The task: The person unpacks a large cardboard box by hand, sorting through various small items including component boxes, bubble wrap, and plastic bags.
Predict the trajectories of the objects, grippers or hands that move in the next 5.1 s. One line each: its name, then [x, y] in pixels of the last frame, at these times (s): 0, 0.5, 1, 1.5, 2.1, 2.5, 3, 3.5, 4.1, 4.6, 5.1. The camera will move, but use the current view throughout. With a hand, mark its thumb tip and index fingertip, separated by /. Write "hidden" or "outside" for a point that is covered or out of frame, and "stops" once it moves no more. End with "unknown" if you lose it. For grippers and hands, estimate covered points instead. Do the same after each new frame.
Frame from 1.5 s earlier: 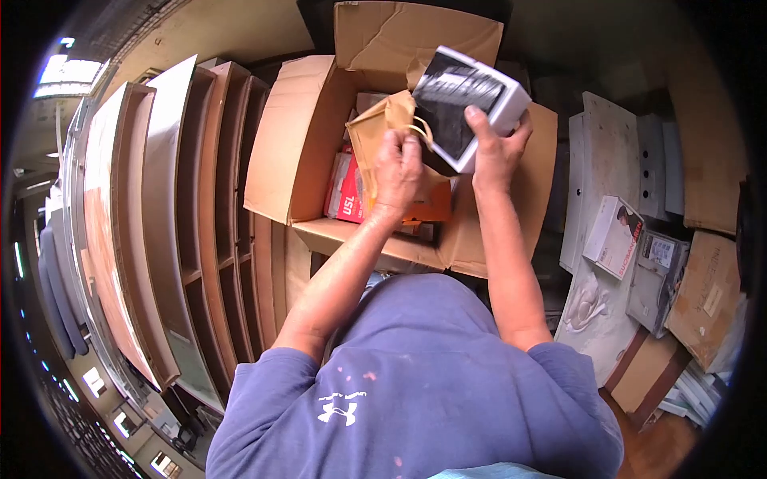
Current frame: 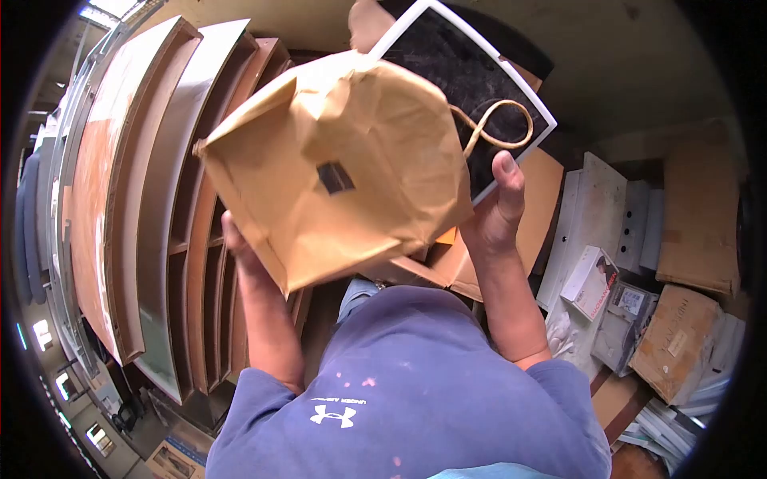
white box-shaped device with black face: [470, 93] [427, 132] [377, 159] [346, 173] [360, 165] [366, 167] [368, 163] [382, 164] [362, 164] [363, 134] [400, 120]
brown paper bag with handles: [336, 168] [373, 204] [362, 220] [374, 230] [406, 205] [416, 195] [409, 193] [392, 195] [369, 191] [357, 160] [399, 158]
left hand: [232, 209]/[265, 172] [351, 199]/[313, 170] [308, 159]/[311, 145] [303, 168]/[318, 140] [339, 181]/[320, 119] [353, 195]/[320, 140] [359, 195]/[321, 135] [375, 195]/[343, 138] [369, 192]/[340, 141] [286, 132]/[299, 116] [332, 150]/[341, 147]
right hand: [502, 152]/[469, 125] [463, 162]/[484, 116] [386, 187]/[418, 144] [418, 144]/[420, 124] [406, 115]/[404, 133] [434, 154]/[436, 162] [434, 171]/[431, 174] [387, 135]/[392, 134] [383, 179]/[375, 158] [403, 128]/[404, 123] [438, 124]/[440, 123]

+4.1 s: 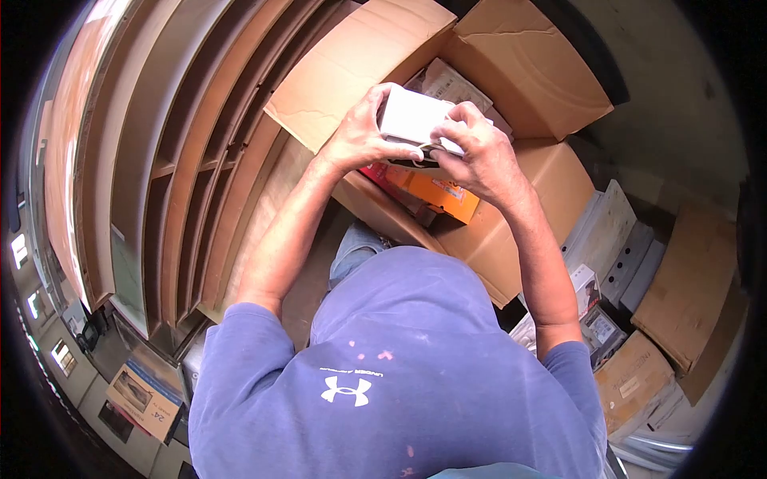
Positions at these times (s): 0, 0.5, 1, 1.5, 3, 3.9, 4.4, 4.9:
white box-shaped device with black face: [417, 122] [460, 104] [498, 101] [562, 98] [488, 188] [607, 192] [538, 165] [463, 144]
brown paper bag with handles: [419, 158] [441, 133] [480, 142] [522, 142] [468, 172] [531, 167] [485, 187] [413, 149]
left hand: [418, 158]/[395, 86] [348, 61]/[359, 43] [387, 95]/[392, 92] [431, 104]/[478, 104] [436, 129]/[473, 129] [499, 109]/[481, 88] [451, 118]/[455, 128] [435, 151]/[448, 154]
right hand: [443, 151]/[442, 126] [513, 121]/[517, 116] [538, 127]/[542, 127] [649, 153]/[658, 148] [476, 226]/[536, 174] [584, 232]/[572, 190] [527, 244]/[523, 205] [597, 209]/[590, 177]

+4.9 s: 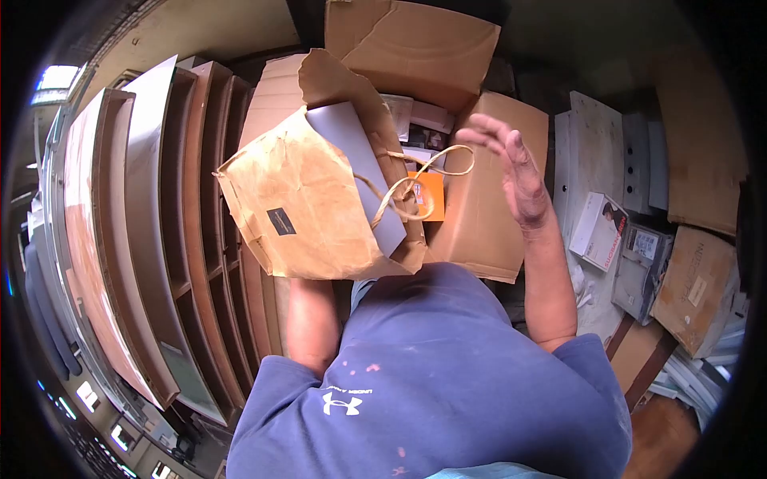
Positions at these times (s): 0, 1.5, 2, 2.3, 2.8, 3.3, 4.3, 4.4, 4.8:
brown paper bag with handles: [318, 198] [459, 176] [465, 170] [514, 168] [522, 168] [531, 177] [531, 185] stops
plastic packet with printed label: [397, 115] [397, 115] [397, 115] [397, 115] [382, 109] [369, 113] [379, 109] [371, 108] [377, 104]
left hand: [326, 193]/[360, 180] [383, 152]/[424, 141] [408, 143]/[451, 134] [436, 146]/[457, 153] [404, 120]/[365, 102] [363, 121]/[363, 102] [375, 134]/[361, 101] [362, 129]/[356, 107] [369, 124]/[359, 110]
right hand: [487, 146]/[477, 117] [549, 180]/[535, 171] [610, 176]/[615, 196] [608, 152]/[619, 176] [602, 182]/[606, 199] [606, 202]/[605, 217] [605, 208]/[603, 221] [605, 208]/[603, 222] [595, 203]/[600, 218]

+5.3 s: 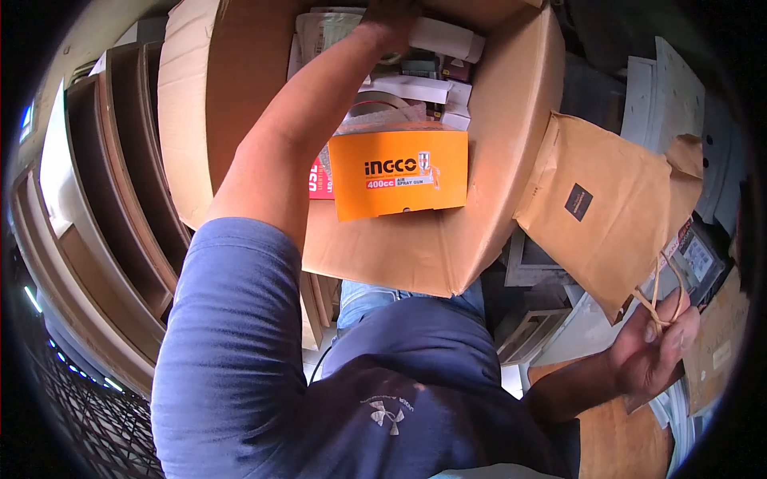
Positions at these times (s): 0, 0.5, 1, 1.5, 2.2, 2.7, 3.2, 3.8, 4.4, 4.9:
brown paper bag with handles: [599, 210] [604, 208] [612, 198] [617, 205] [613, 202] [610, 209] [603, 215] [625, 259] [214, 132] [230, 160]
plastic packet with printed label: [324, 36] [324, 36] [324, 36] [324, 36] [324, 36] [340, 43] [322, 22] [321, 29] stops
pair of long white cartons: [431, 36] [427, 10] [361, 83] [368, 86] [418, 53] [432, 40] stops
roll of white tape: [388, 49] [388, 49] [388, 49] [388, 49] hidden hidden [379, 51] [300, 79] [235, 203] [233, 197]
left hand: [406, 41]/[415, 3] [389, 31]/[382, 4] [343, 98]/[343, 67] [347, 95]/[357, 64] [387, 54]/[406, 30] [398, 56]/[396, 53] [380, 50]/[380, 45] [303, 75]/[299, 72] [248, 218]/[246, 205] [250, 210]/[246, 197]
right hand: [674, 332]/[665, 338] [668, 312]/[654, 320] [657, 303]/[643, 305] [654, 304]/[641, 309] [651, 297]/[641, 302] [647, 296]/[637, 307] [648, 299]/[637, 312] unknown

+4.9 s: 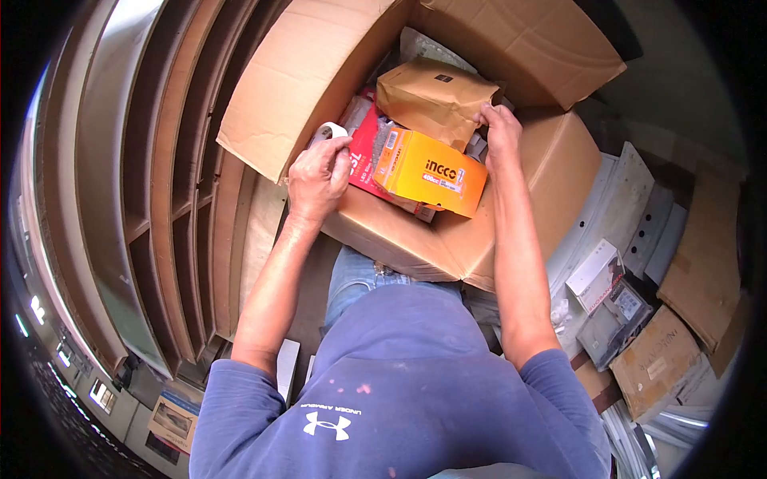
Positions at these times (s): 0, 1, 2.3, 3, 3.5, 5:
brown paper bag with handles: [435, 101] [422, 81] [470, 92] stops
orange INGCO spray gun box: [434, 172] [434, 172] [431, 177] [434, 133] [449, 71] [449, 71]
roll of white tape: [330, 135] [323, 134] [367, 173] hidden hidden [333, 125]
round metal fixture in bubble wrap: [417, 131] [417, 131] [417, 131] [417, 131] [417, 131] [404, 160]
left hand: [344, 153]/[347, 141] [330, 148]/[332, 135] [413, 138]/[384, 143] [404, 115]/[389, 110] [391, 88]/[389, 74] [352, 161]/[353, 159]
right hand: [488, 103]/[485, 116] [450, 88]/[456, 89] [469, 150]/[485, 165] [473, 148]/[467, 151] [485, 127]/[484, 130] [465, 185]/[468, 184]

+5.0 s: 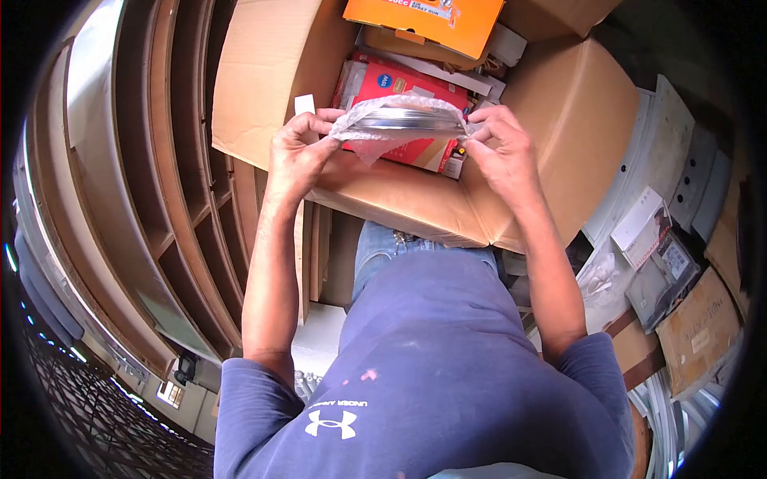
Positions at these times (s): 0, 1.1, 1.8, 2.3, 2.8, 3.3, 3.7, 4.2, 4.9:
orange INGCO spray gun box: [422, 20] [422, 20] [422, 20] [422, 20] [400, 39] [407, 38] [391, 40] [395, 50] [430, 74]
roll of white tape: [304, 107] [189, 130] hidden hidden hidden hidden hidden hidden hidden
round metal fixture in bubble wrap: [399, 123] [432, 120] [253, 80] [236, 99] [257, 86] [265, 79] [266, 75] [271, 81] [273, 83]
left hand: [340, 137]/[339, 135] [218, 136]/[222, 122] [223, 107]/[232, 78] [223, 127]/[213, 116] [240, 107]/[222, 97] [250, 99]/[229, 88] stops
right hand: [473, 140]/[476, 139] [468, 150]/[478, 127] [390, 53]/[374, 38] [399, 111]/[412, 114] [435, 76]/[433, 77] [456, 63]/[481, 53] [428, 59]/[402, 18] [445, 69]/[431, 6] [509, 69]/[522, 42]

